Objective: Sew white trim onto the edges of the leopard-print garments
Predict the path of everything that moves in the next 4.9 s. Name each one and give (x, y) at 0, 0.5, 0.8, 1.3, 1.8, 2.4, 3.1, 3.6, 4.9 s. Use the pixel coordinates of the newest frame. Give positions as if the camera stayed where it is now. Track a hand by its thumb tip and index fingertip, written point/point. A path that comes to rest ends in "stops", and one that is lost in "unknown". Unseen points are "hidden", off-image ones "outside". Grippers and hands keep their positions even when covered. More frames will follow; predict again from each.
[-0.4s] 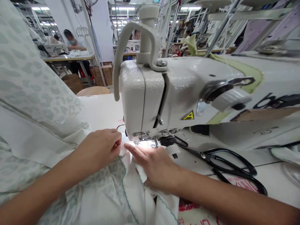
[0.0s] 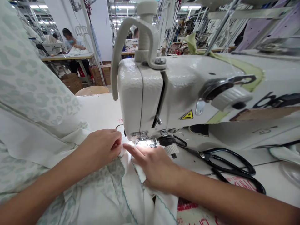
leopard-print garment with white trim: (98, 187) (97, 185) (98, 185) (96, 185) (97, 185) (95, 187) (84, 190) outside hidden
left hand: (118, 143)/(108, 152) (116, 145)/(107, 149) (115, 145)/(109, 150) (114, 145)/(107, 149) (113, 146)/(101, 147) (116, 147)/(109, 152) (93, 128)/(100, 133) (92, 190)/(100, 187) unknown
right hand: (146, 172)/(124, 146) (147, 173)/(123, 146) (144, 173)/(123, 145) (144, 174)/(126, 143) (144, 171)/(130, 142) (145, 177)/(119, 148) outside unknown

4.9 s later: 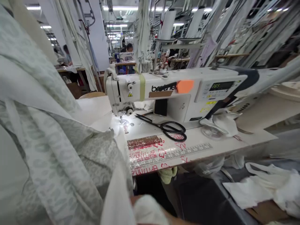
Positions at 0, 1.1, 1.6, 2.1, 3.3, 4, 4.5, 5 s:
leopard-print garment with white trim: (70, 159) (86, 151) (82, 147) (76, 146) (82, 146) (91, 139) (98, 137) (94, 138)
right hand: outside outside/(136, 224) outside/(139, 221) (138, 221)/(132, 213) (124, 204)/(125, 205) (138, 143)/(134, 144) (134, 150)/(138, 154) (134, 147)/(131, 145)

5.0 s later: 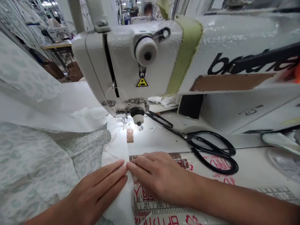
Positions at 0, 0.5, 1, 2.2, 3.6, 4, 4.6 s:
leopard-print garment with white trim: (66, 159) (62, 150) (68, 150) (75, 150) (41, 163) outside (43, 214)
left hand: (111, 194)/(128, 181) (97, 145)/(107, 135) (107, 175)/(124, 170) (118, 180)/(132, 170) (55, 195)/(73, 180) unknown
right hand: (136, 175)/(131, 168) (131, 175)/(126, 168) (132, 172)/(123, 163) (135, 155)/(124, 150) (140, 213)/(138, 201) outside outside

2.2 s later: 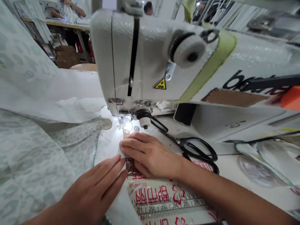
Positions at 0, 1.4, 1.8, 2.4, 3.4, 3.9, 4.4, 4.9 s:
leopard-print garment with white trim: (66, 150) (19, 165) outside outside (8, 167) (35, 157) (47, 146) (47, 153)
left hand: (114, 186)/(129, 174) (33, 205)/(58, 186) unknown
right hand: (132, 158)/(121, 152) (142, 224)/(138, 210) unknown

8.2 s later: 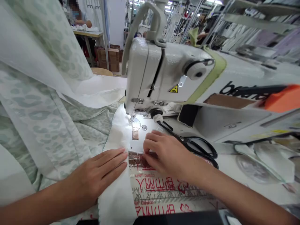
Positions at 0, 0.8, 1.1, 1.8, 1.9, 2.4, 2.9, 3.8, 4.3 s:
leopard-print garment with white trim: (77, 137) (80, 136) (81, 137) (84, 140) (82, 140) (85, 133) (91, 124) (93, 126) (72, 127)
left hand: (114, 175)/(129, 167) (106, 183)/(126, 176) (109, 179)/(124, 169) (124, 179)/(131, 175) (125, 181)/(131, 175) (123, 159)/(132, 154) (124, 147)/(136, 142) (126, 145)/(134, 144) (121, 141)/(131, 139)
right hand: (142, 150)/(145, 154) (128, 147)/(130, 149) (133, 150)/(127, 151) (134, 157)/(135, 158) (137, 160)/(134, 158) (139, 164)/(133, 158) (139, 164)/(135, 160) (138, 162)/(134, 159) (138, 157)/(129, 147)

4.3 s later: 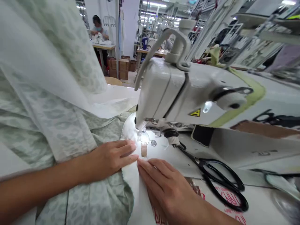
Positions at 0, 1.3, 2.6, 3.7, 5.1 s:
leopard-print garment with white trim: (80, 141) (101, 135) (69, 141) (66, 154) (81, 170)
left hand: (128, 159)/(139, 158) (132, 164)/(140, 163) (88, 183)/(98, 180) (119, 204)/outside (105, 141)/(104, 142)
right hand: (147, 182)/(136, 168) (149, 155)/(139, 150) (150, 199)/(141, 201) outside outside

